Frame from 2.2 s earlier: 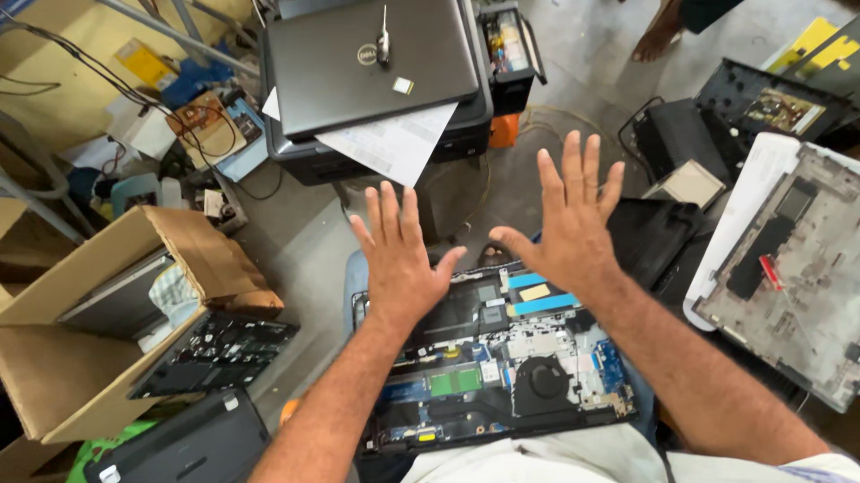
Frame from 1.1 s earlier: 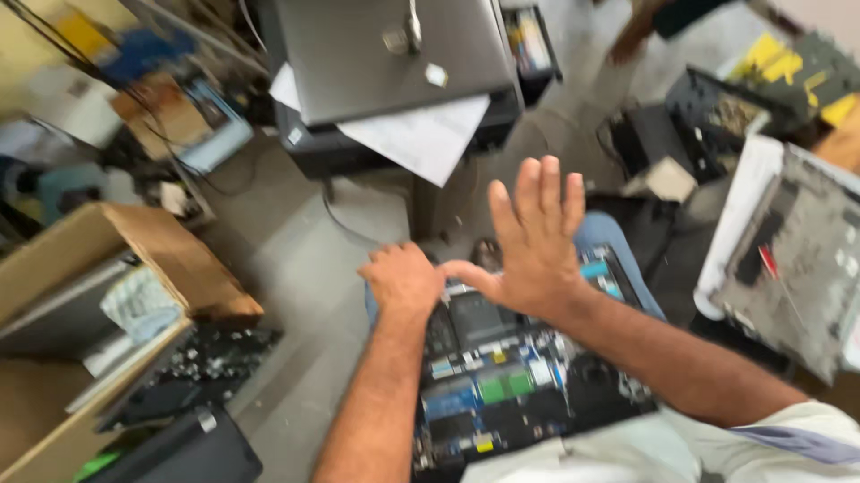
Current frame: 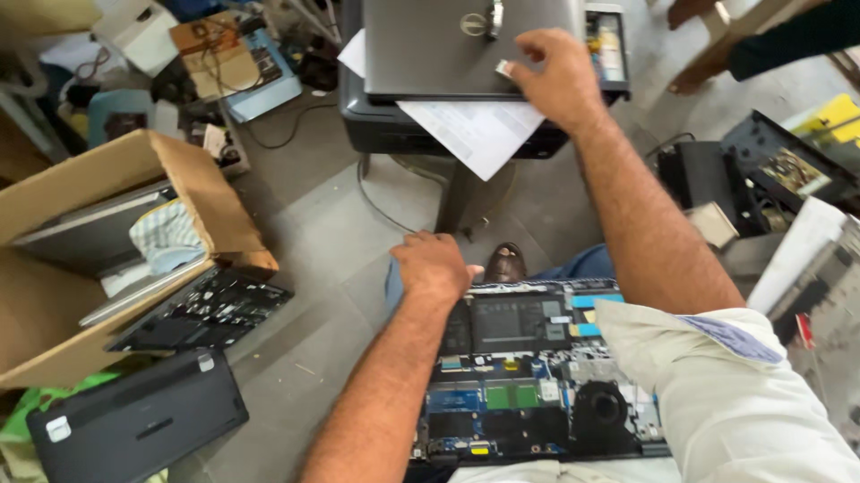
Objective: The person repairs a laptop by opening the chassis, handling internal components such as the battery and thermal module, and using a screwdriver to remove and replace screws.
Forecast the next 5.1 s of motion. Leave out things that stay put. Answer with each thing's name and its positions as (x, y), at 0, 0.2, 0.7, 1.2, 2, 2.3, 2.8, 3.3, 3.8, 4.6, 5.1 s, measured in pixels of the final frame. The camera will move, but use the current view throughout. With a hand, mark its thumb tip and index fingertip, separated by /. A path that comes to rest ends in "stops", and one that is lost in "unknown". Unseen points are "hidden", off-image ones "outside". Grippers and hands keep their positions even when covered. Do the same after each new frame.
small black-handled screwdriver: (494, 17) (486, 29) (561, 116) (665, 236) (737, 344) (736, 362) (719, 368) (696, 360) hidden hidden hidden
opened laptop with exposed internals: (535, 373) (538, 376) (534, 374) (543, 358) (528, 355) (534, 360) stops
left hand: (479, 270)/(435, 239) (480, 271)/(437, 239) (481, 270)/(439, 240) (478, 263)/(445, 246) (498, 270)/(471, 270) (591, 330)/(586, 307) (609, 375)/(604, 360) (610, 373)/(607, 362) (608, 372)/(606, 360) (612, 368)/(607, 359) (613, 370)/(614, 359)
right hand: (508, 68)/(521, 41) (498, 23)/(521, 21) (507, 4)/(519, 14) (619, 238)/(622, 236) (656, 332)/(656, 297) (671, 359)/(672, 339) (665, 371)/(664, 338) (660, 364)/(667, 353) (635, 356)/(661, 359) (639, 372)/(642, 352) (646, 374)/(652, 359)

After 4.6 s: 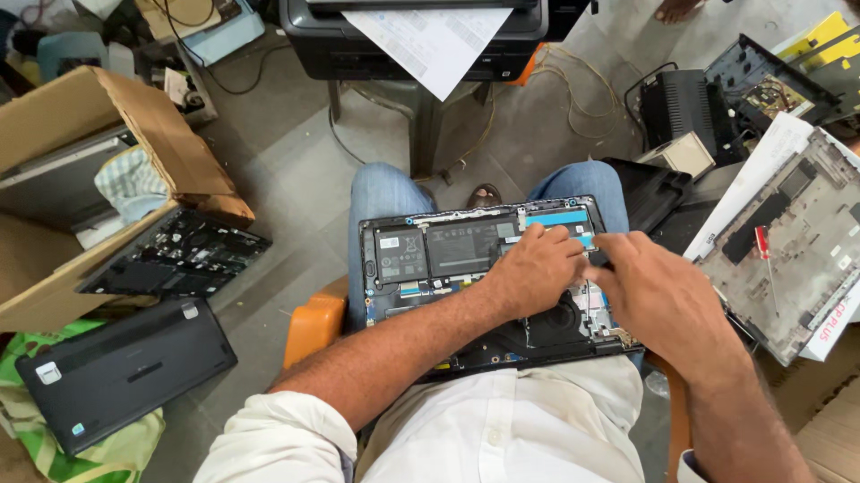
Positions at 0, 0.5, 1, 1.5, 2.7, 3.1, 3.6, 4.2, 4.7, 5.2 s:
left hand: (580, 280)/(576, 274) (581, 282)/(581, 272) (581, 282)/(581, 272) (582, 285)/(582, 271) (576, 287)/(584, 270) (576, 283)/(579, 270) (550, 268)/(552, 263) (528, 235)/(534, 232) outside outside
right hand: (598, 275)/(600, 256) (604, 276)/(609, 261) (603, 286)/(604, 262) (604, 289)/(602, 268) (603, 291)/(597, 265) (598, 288)/(594, 268) (650, 212)/(649, 198) (600, 109)/(600, 100) (609, 122)/(611, 112) (602, 128)/(603, 119)

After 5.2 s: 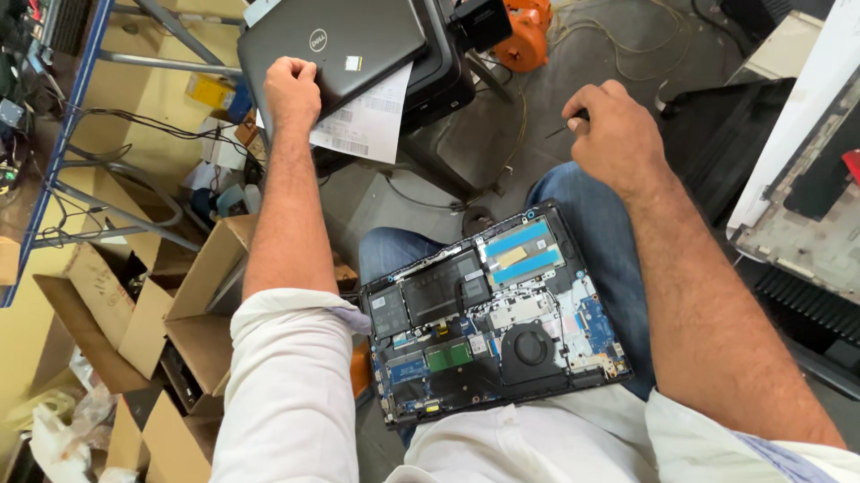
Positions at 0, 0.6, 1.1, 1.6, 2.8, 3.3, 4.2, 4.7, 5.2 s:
small black-handled screwdriver: (574, 119) hidden hidden hidden hidden (594, 114) hidden hidden hidden
silver metal SSD cover plate: (517, 311) (517, 311) (517, 311) (568, 263) (570, 260) (405, 236) (414, 255) (414, 260) (420, 267)
left hand: (310, 65)/(307, 72) (336, 120)/(317, 104) (559, 290)/(555, 253) (588, 280)/(581, 247) (570, 272)/(563, 247) (392, 212)/(405, 210) (397, 228)/(405, 227) (400, 236)/(408, 236) (400, 242)/(411, 240)
right hand: (574, 122)/(570, 113) (568, 129)/(574, 121) (534, 231)/(543, 225) (533, 246)/(541, 241) (581, 116)/(591, 120) (565, 61)/(571, 78) (535, 311)/(519, 288) (541, 321)/(526, 296) (538, 311)/(520, 293)

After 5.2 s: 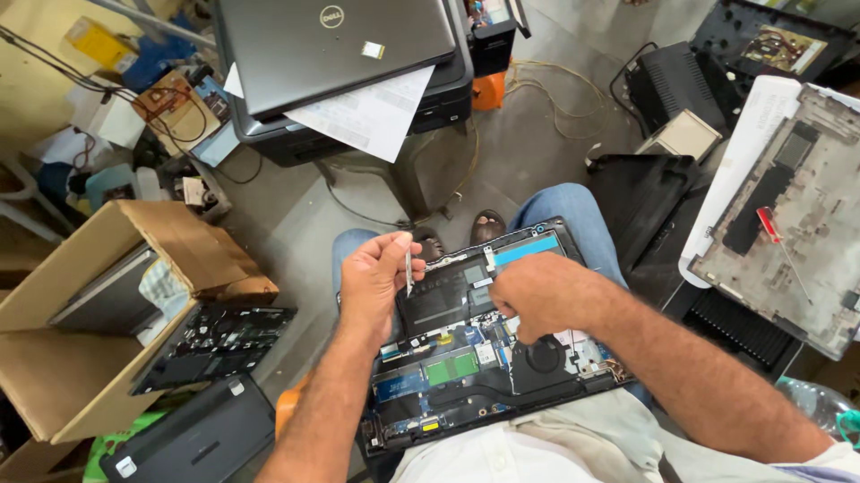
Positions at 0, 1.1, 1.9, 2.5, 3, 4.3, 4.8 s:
small black-handled screwdriver: hidden (507, 260) (512, 262) (512, 268) hidden hidden outside
silver metal SSD cover plate: (408, 268) (433, 278) (435, 280) (452, 279) hidden hidden hidden
small green SSD card with label: hidden (478, 264) (463, 263) (479, 265) (184, 212) (389, 280) (392, 273)
left hand: (402, 239)/(409, 239) (452, 266)/(459, 274) (465, 274)/(466, 275) (479, 278)/(481, 278) (202, 212)/(208, 220) (442, 173)/(442, 184) (436, 211)/(434, 218)
right hand: (529, 334)/(514, 314) (479, 276)/(474, 251) (478, 267)/(466, 244) (488, 279)/(480, 253) (455, 238)/(453, 219) (534, 226)/(546, 178) (686, 313)/(706, 282)

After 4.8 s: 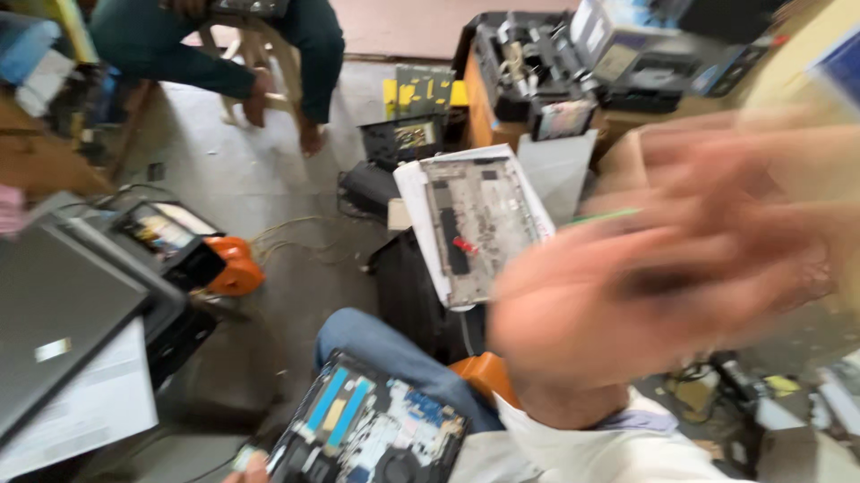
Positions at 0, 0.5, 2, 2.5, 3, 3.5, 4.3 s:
small black-handled screwdriver: (658, 275) hidden (230, 361) (238, 393) (248, 427) (333, 435) (335, 438)
silver metal SSD cover plate: hidden (240, 467) outside outside outside outside outside
small green SSD card with label: (245, 459) (247, 430) outside outside outside (84, 479) (84, 471)
small white-labelled SSD card: (52, 350) (52, 350) (52, 350) (107, 315) (211, 474) (298, 477) (301, 478)
left hand: (248, 373)/(253, 378) (256, 432)/(258, 435) outside outside outside (94, 482)/(110, 481) (89, 474)/(105, 472)
right hand: (408, 319)/(392, 295) (283, 420)/(283, 401) (202, 380)/(199, 364) (116, 317)/(118, 296) (232, 458)/(229, 447) (313, 477)/(297, 471) (319, 479)/(299, 472)

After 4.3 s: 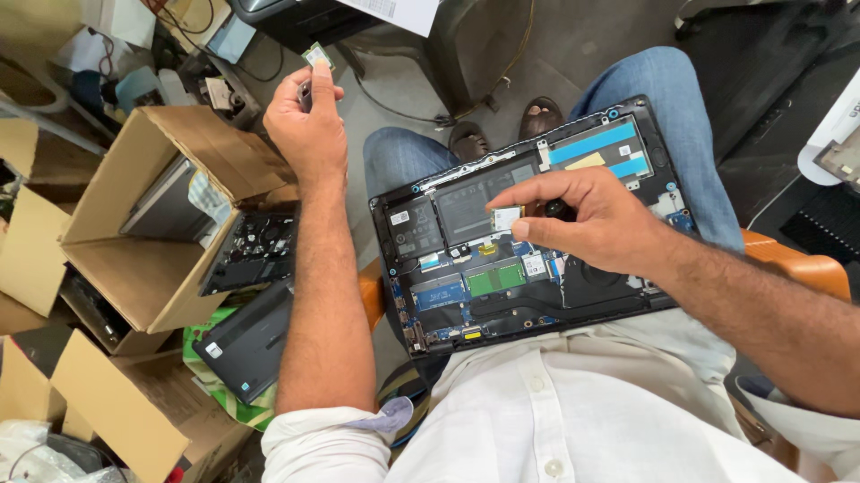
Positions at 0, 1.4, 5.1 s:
small black-handled screwdriver: (555, 209) (557, 212) (625, 223)
small white-labelled SSD card: (507, 219) (505, 222) (567, 238)
right hand: (516, 232)/(496, 210) (520, 235)/(495, 214) (580, 231)/(580, 220)

